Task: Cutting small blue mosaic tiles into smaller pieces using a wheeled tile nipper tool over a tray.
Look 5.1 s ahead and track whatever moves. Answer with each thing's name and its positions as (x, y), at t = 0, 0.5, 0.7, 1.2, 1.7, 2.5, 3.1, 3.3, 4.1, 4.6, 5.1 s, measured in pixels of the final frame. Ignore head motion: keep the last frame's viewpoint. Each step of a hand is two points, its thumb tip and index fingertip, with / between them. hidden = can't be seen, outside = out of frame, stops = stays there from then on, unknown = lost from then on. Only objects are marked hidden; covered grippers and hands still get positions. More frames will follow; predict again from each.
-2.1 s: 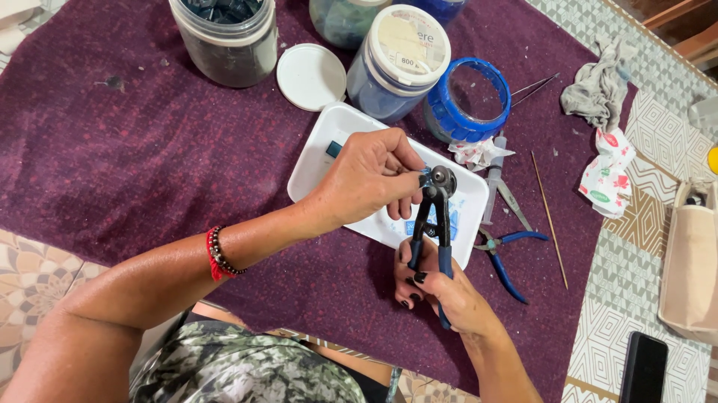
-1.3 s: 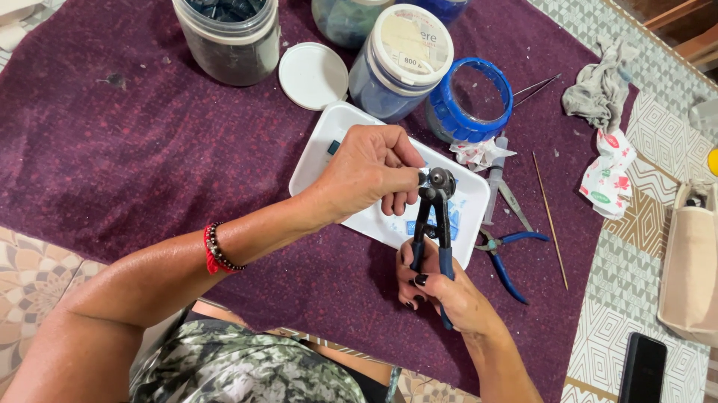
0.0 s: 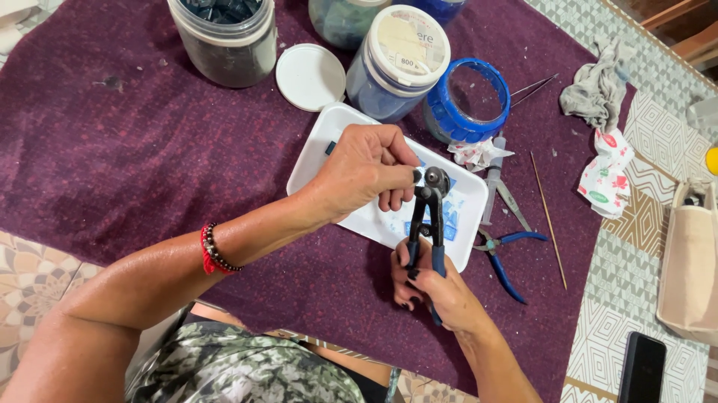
black wheeled tile nipper with blue handles: (427, 226) (426, 227) (426, 224) (427, 223) (445, 224) (430, 231) (428, 230) stops
small blue mosaic tile: (421, 175) (421, 175) (421, 174) (422, 172) (420, 157) (420, 168) stops
left hand: (410, 182)/(411, 171) (412, 184)/(410, 173) (407, 185)/(410, 172) (409, 184)/(410, 171) (415, 161)/(431, 146) (412, 169)/(421, 163) (414, 165)/(418, 167) (411, 166)/(418, 165) (411, 168)/(418, 167) (410, 170)/(420, 167) (414, 164)/(419, 164)
right hand: (409, 279)/(407, 264) (406, 281)/(403, 264) (409, 276)/(407, 265) (407, 261)/(407, 264) (427, 278)/(419, 262) (420, 286)/(402, 267) (414, 284)/(407, 268) (414, 278)/(408, 267) (412, 275)/(409, 267) (415, 280)/(402, 265) (409, 269)/(406, 266)

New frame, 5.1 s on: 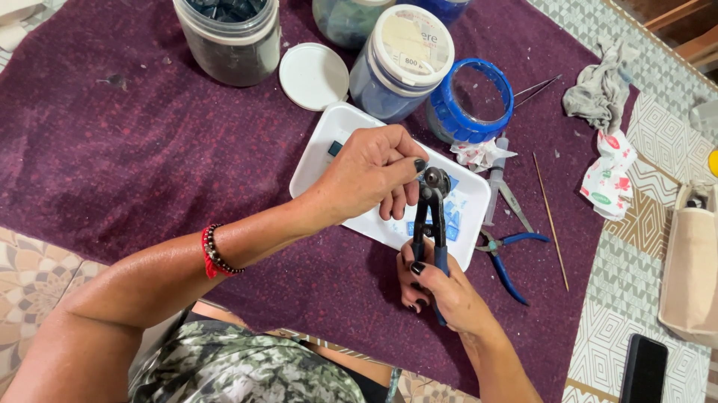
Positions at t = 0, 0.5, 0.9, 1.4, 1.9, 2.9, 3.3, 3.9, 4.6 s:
black wheeled tile nipper with blue handles: (431, 226) (433, 228) (434, 222) (453, 215) (454, 214) (445, 224) (448, 224) (434, 233) (429, 233)
small blue mosaic tile: (423, 172) (425, 174) (426, 172) (423, 150) (424, 150) (422, 165) (424, 169) (415, 170) (414, 171)
left hand: (418, 164)/(423, 164) (422, 167)/(422, 168) (425, 164)/(425, 166) (418, 154)/(432, 145) (426, 157)/(421, 144) (425, 172)/(425, 146) (424, 174)/(424, 154) (409, 175)/(421, 159) (403, 176)/(421, 161)
right hand: (412, 269)/(409, 266) (418, 276)/(407, 265) (415, 261)/(414, 263) (435, 262)/(417, 247) (439, 259)/(420, 246) (432, 270)/(413, 260) (440, 276)/(418, 258) (422, 284)/(401, 276) (419, 284)/(398, 269)

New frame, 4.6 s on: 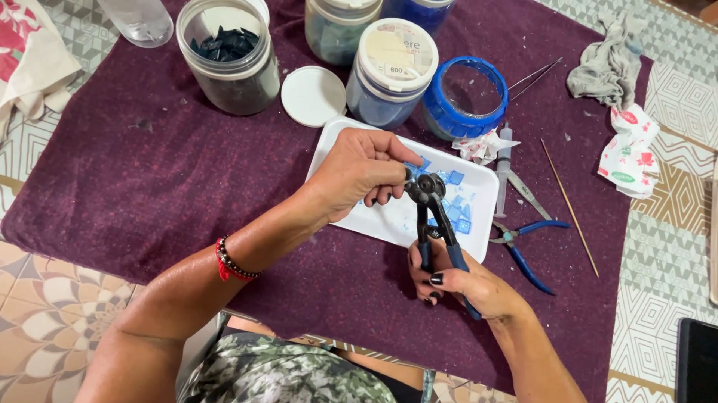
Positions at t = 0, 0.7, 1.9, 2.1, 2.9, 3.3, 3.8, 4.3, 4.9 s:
left hand: (401, 178)/(418, 162) (398, 177)/(416, 160) (399, 178)/(415, 163) (400, 180)/(416, 165) (400, 180)/(417, 164) (401, 180)/(417, 165) (403, 178)/(417, 164) (414, 187)/(419, 157) (409, 187)/(419, 172)
right hand: (429, 281)/(407, 268) (428, 277)/(416, 269) (424, 275)/(412, 267) (420, 281)/(407, 269) (422, 269)/(415, 272) (420, 270)/(410, 266) (417, 259)/(418, 273) (425, 272)/(410, 264) (423, 278)/(404, 260)

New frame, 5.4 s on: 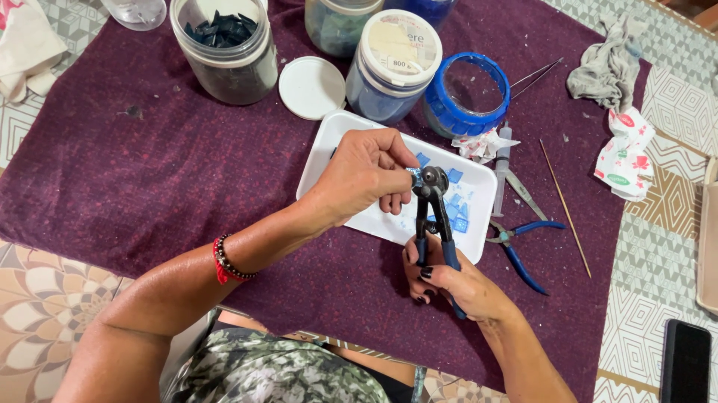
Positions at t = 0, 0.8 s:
small blue mosaic tile: (414, 176) (421, 163)
left hand: (406, 184)/(417, 168) (420, 172)/(424, 153)
right hand: (422, 275)/(406, 263) (425, 255)/(413, 253)

